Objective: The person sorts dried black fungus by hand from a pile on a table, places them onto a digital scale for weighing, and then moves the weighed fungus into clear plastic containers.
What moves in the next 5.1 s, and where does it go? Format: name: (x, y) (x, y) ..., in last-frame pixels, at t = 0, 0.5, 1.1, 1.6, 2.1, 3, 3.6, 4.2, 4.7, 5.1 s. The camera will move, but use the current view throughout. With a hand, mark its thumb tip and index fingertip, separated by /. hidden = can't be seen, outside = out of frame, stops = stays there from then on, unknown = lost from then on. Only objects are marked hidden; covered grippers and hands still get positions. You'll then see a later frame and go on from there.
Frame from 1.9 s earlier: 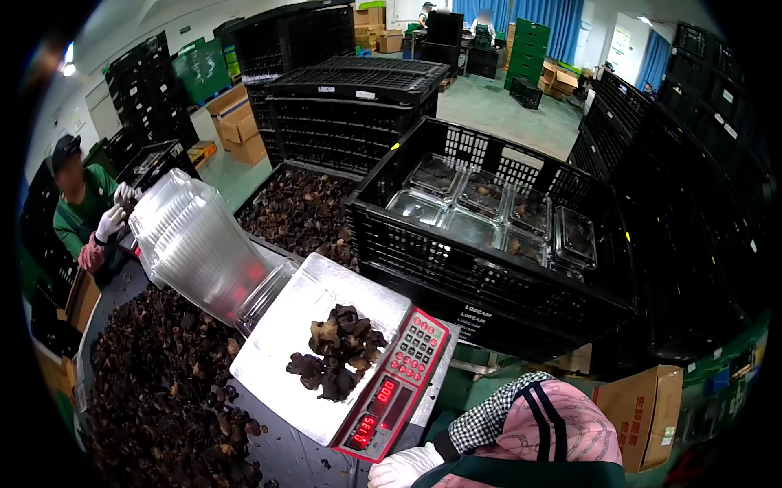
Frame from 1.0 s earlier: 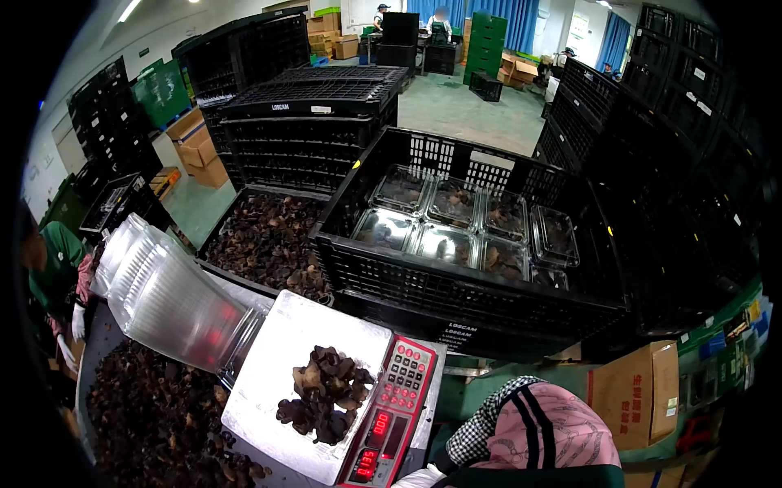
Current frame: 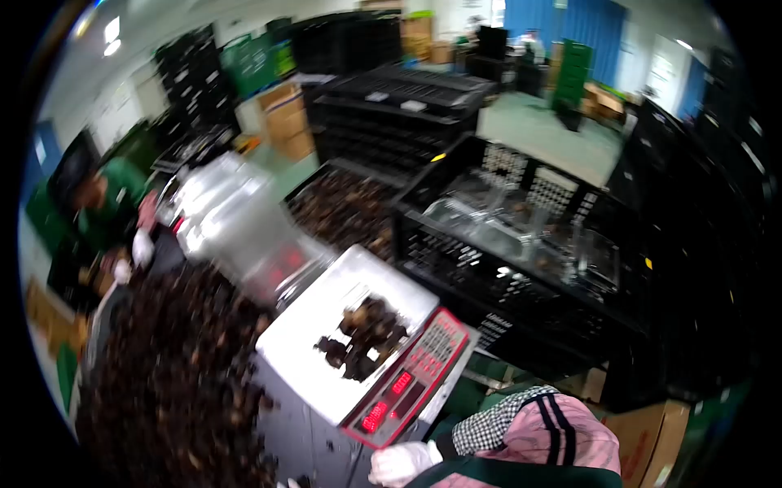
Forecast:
brownish fungus piece: hidden (359, 450) (359, 450) (369, 439) (356, 449) outside hidden hidden hidden hidden
handful of black fungus: hidden hidden hidden hidden hidden hidden hidden outside (370, 486) (363, 482)

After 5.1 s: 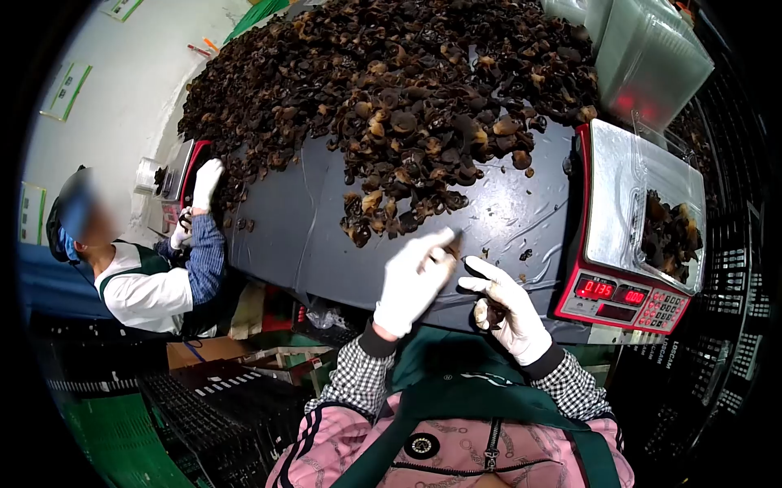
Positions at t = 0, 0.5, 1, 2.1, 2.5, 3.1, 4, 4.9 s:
clear plastic clamshell container: (670, 227) (670, 227) (670, 227) (670, 227) (670, 227) (670, 227) (684, 241) (679, 234)
handful of black fungus: (494, 312) (502, 299) (506, 317) (512, 320) (525, 325) (713, 300) (713, 289) (700, 270)
left hand: (449, 264)/(445, 233) (437, 201)/(442, 189) (434, 210)/(437, 194) (441, 196)/(446, 180) (478, 222)/(484, 213) (577, 223)/(589, 214) (670, 228)/(691, 223) (654, 199)/(668, 191)
right hand: (491, 286)/(474, 265) (500, 294)/(485, 281) (508, 293)/(494, 293) (524, 293)/(503, 305) (525, 298)/(506, 319) (697, 279)/(688, 271) (691, 284)/(698, 266) (673, 279)/(680, 256)

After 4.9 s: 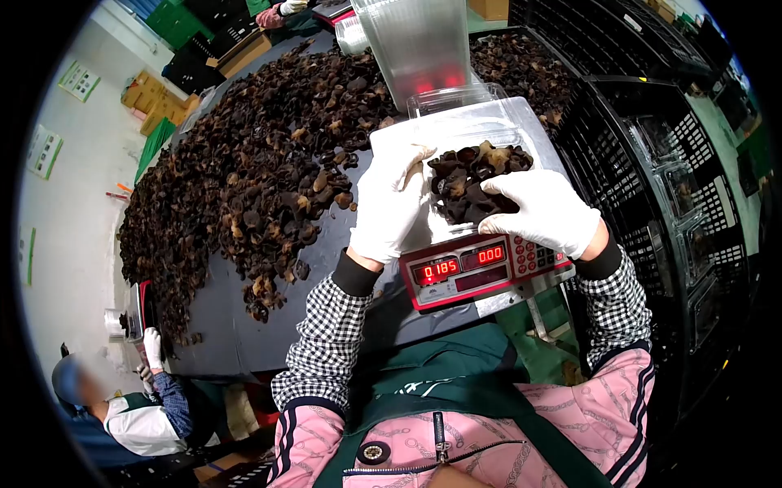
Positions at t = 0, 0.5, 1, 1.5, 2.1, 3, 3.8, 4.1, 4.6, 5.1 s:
clear plastic clamshell container: (478, 174) (479, 170) (479, 170) (479, 170) (479, 170) (483, 178) (484, 182) (473, 183) (534, 176) (721, 258)
left hand: (419, 168)/(430, 150) (448, 193)/(452, 176) (480, 291)/(490, 266) (481, 346)/(490, 329) (524, 204)/(538, 184) (425, 104)/(403, 82) (428, 205)/(416, 172) (418, 200)/(418, 184) (454, 249)/(438, 182) (642, 318)/(656, 222)
right hand: (485, 220)/(492, 192) (482, 209)/(483, 177) (524, 248)/(484, 254) (502, 300)/(465, 310) (500, 306)/(474, 307) (579, 257)/(568, 245) (549, 206)/(540, 210) (534, 218)/(526, 225) (622, 275)/(621, 239) unknown

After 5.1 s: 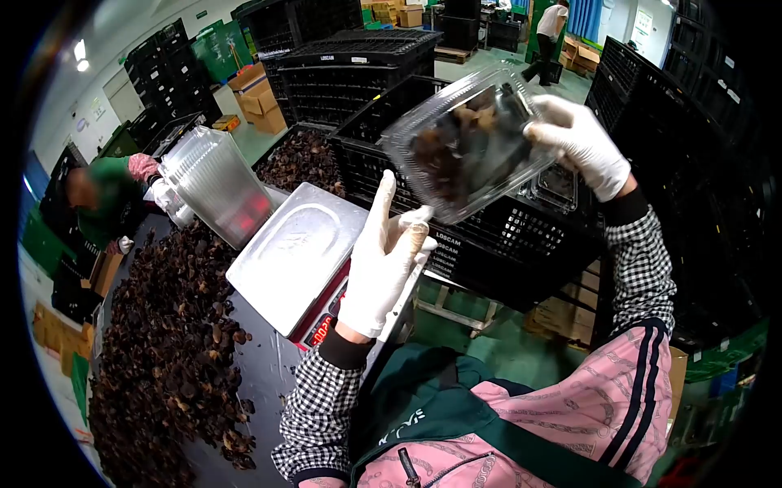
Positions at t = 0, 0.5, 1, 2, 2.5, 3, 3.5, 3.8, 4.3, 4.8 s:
clear plastic clamshell container: (470, 142) (551, 194) (547, 192) hidden hidden hidden hidden hidden hidden hidden
clear plastic clamshell container: hidden hidden hidden hidden hidden (165, 160) (264, 269) (273, 272) stops
small clump of black fungus: hidden hidden hidden hidden hidden hidden hidden (229, 369) (302, 265) (302, 265)
left hand: (417, 226)/(384, 178) (311, 259)/(298, 237) (302, 276)/(289, 258) (272, 353)/(268, 332) (223, 412)/(206, 401) (268, 394)/(255, 377) (212, 372)/(202, 355) (217, 379)/(206, 368) (257, 339)/(236, 322) (261, 410)/(247, 398)
right hand: (526, 129)/(517, 104) (558, 187)/(560, 183) (556, 207)/(560, 194) (405, 91)/(396, 80) (208, 155)/(202, 155) (189, 158)/(181, 149) (308, 275)/(279, 276) (295, 266)/(279, 258) (266, 231)/(266, 228) (282, 371)/(281, 387)

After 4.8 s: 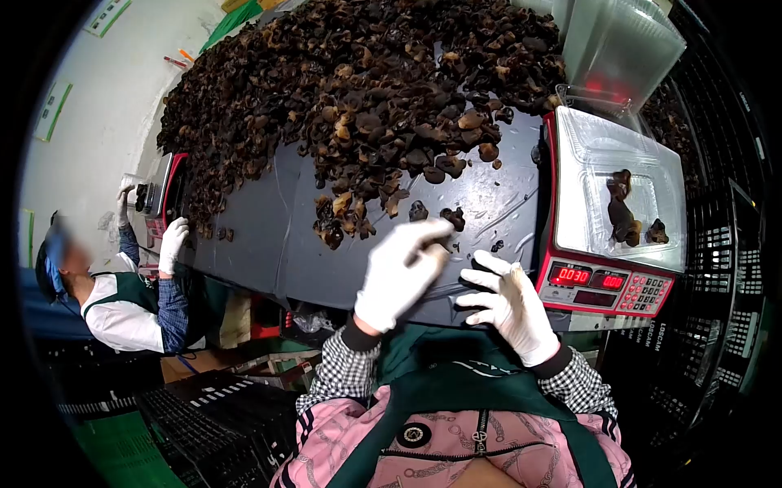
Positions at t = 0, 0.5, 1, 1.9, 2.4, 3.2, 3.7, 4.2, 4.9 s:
handful of black fungus: hidden (486, 314) (490, 306) (648, 202) stops
handful of black fungus: hidden hidden hidden hidden hidden (447, 257) (458, 235) (459, 260) (460, 292)
left hand: (438, 252)/(440, 225) (478, 259)/(484, 243) (471, 269)/(475, 248) (326, 229)/(307, 210) (462, 265)/(455, 230) (339, 275)/(346, 258) (387, 272)/(390, 241) (362, 249)/(363, 229) (363, 234)/(372, 214)
right hand: (514, 263)/(481, 257) (496, 298)/(478, 255) (501, 268)/(474, 277) (646, 215)/(653, 179) (552, 267)/(545, 247) (459, 268)/(455, 242) (464, 223)/(457, 208) (443, 267)/(433, 240) (473, 275)/(451, 272)

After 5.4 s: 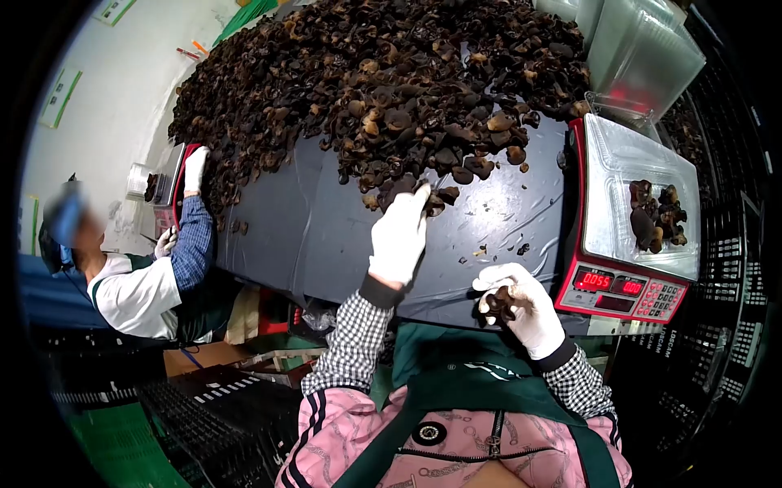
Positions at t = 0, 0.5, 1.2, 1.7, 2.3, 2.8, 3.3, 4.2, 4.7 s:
handful of black fungus: (500, 305) (441, 197) (430, 200) (542, 204) (678, 217) (679, 228) (664, 219) stops
left hand: (421, 214)/(425, 190) (376, 219)/(379, 204) (389, 211)/(386, 196) (414, 198)/(412, 180) (481, 189)/(481, 178) (688, 234)/(694, 196) (532, 180)/(536, 174) (391, 191)/(364, 161) (379, 205)/(365, 185)
right hand: (511, 284)/(489, 276) (438, 206)/(446, 175) (440, 204)/(441, 195) (535, 237)/(533, 214) (700, 201)/(703, 180) (719, 226)/(698, 198) (691, 305)/(666, 270) (479, 290)/(457, 292) (443, 212)/(436, 193)

